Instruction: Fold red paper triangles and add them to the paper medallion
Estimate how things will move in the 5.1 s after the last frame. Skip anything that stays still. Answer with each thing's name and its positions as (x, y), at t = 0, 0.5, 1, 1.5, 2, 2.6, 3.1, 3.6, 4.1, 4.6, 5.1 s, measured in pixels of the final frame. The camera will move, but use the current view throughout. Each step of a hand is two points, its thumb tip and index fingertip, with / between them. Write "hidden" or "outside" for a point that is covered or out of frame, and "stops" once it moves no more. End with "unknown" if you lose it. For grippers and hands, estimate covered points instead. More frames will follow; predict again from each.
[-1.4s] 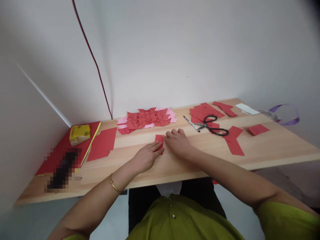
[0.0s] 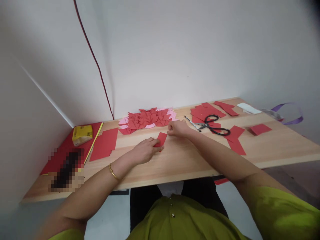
folded red paper triangle: (162, 139) (159, 141) (161, 140) (161, 141) (160, 140) (154, 129) (162, 139) (164, 137) (162, 137) stops
black-handled scissors: (210, 125) (210, 125) (210, 125) (210, 125) (210, 125) (210, 125) (210, 125) (210, 125) (210, 123) (204, 123) (176, 134)
left hand: (154, 152)/(164, 149) (152, 155)/(162, 151) (151, 156)/(162, 151) (155, 156)/(161, 153) (156, 148)/(153, 142) (159, 133)/(151, 128) (154, 142)/(154, 143) (163, 150)/(164, 142) (159, 143)/(161, 138) (159, 139)/(156, 142) (157, 138)/(157, 139)
right hand: (168, 133)/(170, 132) (165, 138)/(167, 135) (166, 136)/(168, 134) (171, 130)/(170, 130) (168, 135)/(168, 136) (163, 134)/(162, 136) (171, 139)/(168, 138) (184, 133)/(183, 135) (208, 128)/(212, 130) (202, 132)/(205, 132) (178, 140)/(178, 139)

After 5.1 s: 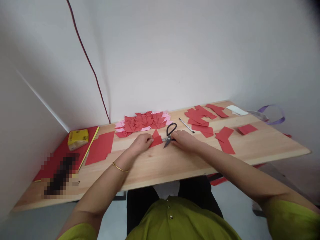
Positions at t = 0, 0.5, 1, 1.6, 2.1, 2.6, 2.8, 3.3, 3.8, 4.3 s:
black-handled scissors: (170, 135) (169, 137) (169, 138) (162, 140) (164, 140) (162, 140) (162, 141) (158, 143) (158, 144) (161, 150)
right hand: (172, 141)/(173, 140) (171, 143)/(170, 143) (170, 145)/(167, 144) (166, 146)/(164, 146) (167, 147)/(164, 147) (165, 148)/(162, 148) (164, 148)/(162, 148) (160, 150)/(157, 149) (159, 152)/(156, 151) (165, 156)/(162, 155)

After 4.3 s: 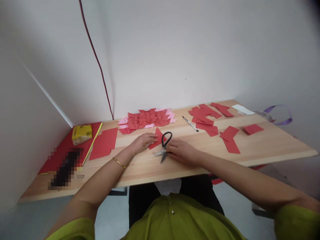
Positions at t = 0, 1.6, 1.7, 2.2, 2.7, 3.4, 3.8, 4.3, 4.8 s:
folded red paper triangle: (158, 138) (159, 138) (159, 138) (159, 145) (159, 146) (158, 144) (160, 126) (161, 132) (161, 129)
black-handled scissors: (165, 147) (188, 141) (188, 141) (188, 141) (188, 141) (202, 129) (208, 123) stops
Y-shaped red paper offcuts: (230, 139) (230, 139) (230, 139) (222, 136) (213, 121) (216, 123) stops
short red paper strip: (208, 129) (208, 129) (208, 129) (205, 119) hidden hidden hidden hidden hidden
left hand: (153, 142)/(158, 141) (155, 143)/(158, 138) (155, 143)/(159, 138) (155, 141)/(157, 135) (155, 149)/(162, 135) (155, 145)/(155, 140) (160, 128)/(152, 116) (157, 128)/(158, 129) (154, 127)/(153, 133)

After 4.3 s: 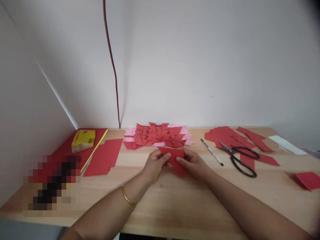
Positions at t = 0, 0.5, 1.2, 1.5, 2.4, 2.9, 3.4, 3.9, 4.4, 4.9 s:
folded red paper triangle: (175, 159) (174, 154) (177, 158) (184, 168) (181, 163) (181, 169) (179, 158) (178, 161) (180, 158) (180, 161)
left hand: (171, 154)/(171, 153) (167, 150)/(163, 156) (166, 148)/(165, 152) (174, 156)/(176, 155) (169, 151)/(168, 157) (172, 155)/(170, 161) (168, 151)/(166, 154) (170, 157)/(178, 153) (164, 158)/(163, 162) (167, 159)/(173, 161)
right hand: (178, 158)/(174, 156) (179, 150)/(179, 156) (180, 151)/(178, 152) (177, 156)/(176, 157) (184, 155)/(181, 153) (182, 159)/(183, 160) (185, 149)/(186, 151) (178, 156)/(179, 158) (182, 153)/(184, 154) (180, 155)/(184, 156)

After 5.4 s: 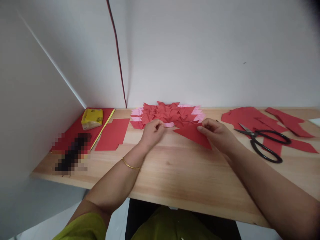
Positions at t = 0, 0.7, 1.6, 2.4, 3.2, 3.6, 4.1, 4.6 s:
folded red paper triangle: (194, 134) (178, 144) (170, 133) (179, 142) (181, 132) (184, 141) (183, 137) (182, 135)
left hand: (165, 128)/(167, 130) (181, 136)/(180, 138) (167, 124)/(164, 128) (179, 133)/(176, 137) (178, 135)/(175, 136) (180, 140)/(174, 142) (172, 127)/(168, 129) (181, 137)/(181, 134)
right hand: (198, 128)/(203, 132) (186, 142)/(188, 145) (197, 135)/(197, 136) (193, 141)/(195, 145) (195, 135)/(198, 140) (190, 138)/(191, 141) (190, 137)/(196, 140) (189, 137)/(192, 140)

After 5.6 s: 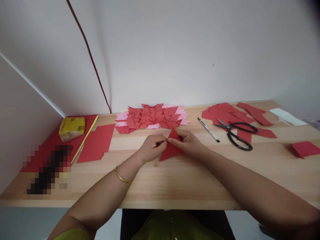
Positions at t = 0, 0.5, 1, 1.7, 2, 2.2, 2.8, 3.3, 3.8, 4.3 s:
folded red paper triangle: (171, 148) (180, 133) (177, 134) (174, 134) (177, 132) (170, 142) (171, 146) (165, 134) stops
left hand: (167, 143)/(165, 150) (159, 142)/(158, 146) (156, 139)/(152, 143) (152, 137)/(152, 141) (153, 132)/(153, 137) (159, 132)/(160, 135) (168, 143)/(165, 146) (162, 133)/(161, 134) (161, 133)/(160, 134) (170, 142)/(171, 138)
right hand: (169, 140)/(173, 143) (183, 124)/(181, 123) (181, 125)/(178, 124) (181, 126)/(180, 125) (182, 124)/(181, 125) (175, 132)/(174, 133) (177, 128)/(180, 134) (171, 135)/(173, 136) (174, 133)/(172, 130) (176, 129)/(175, 126)

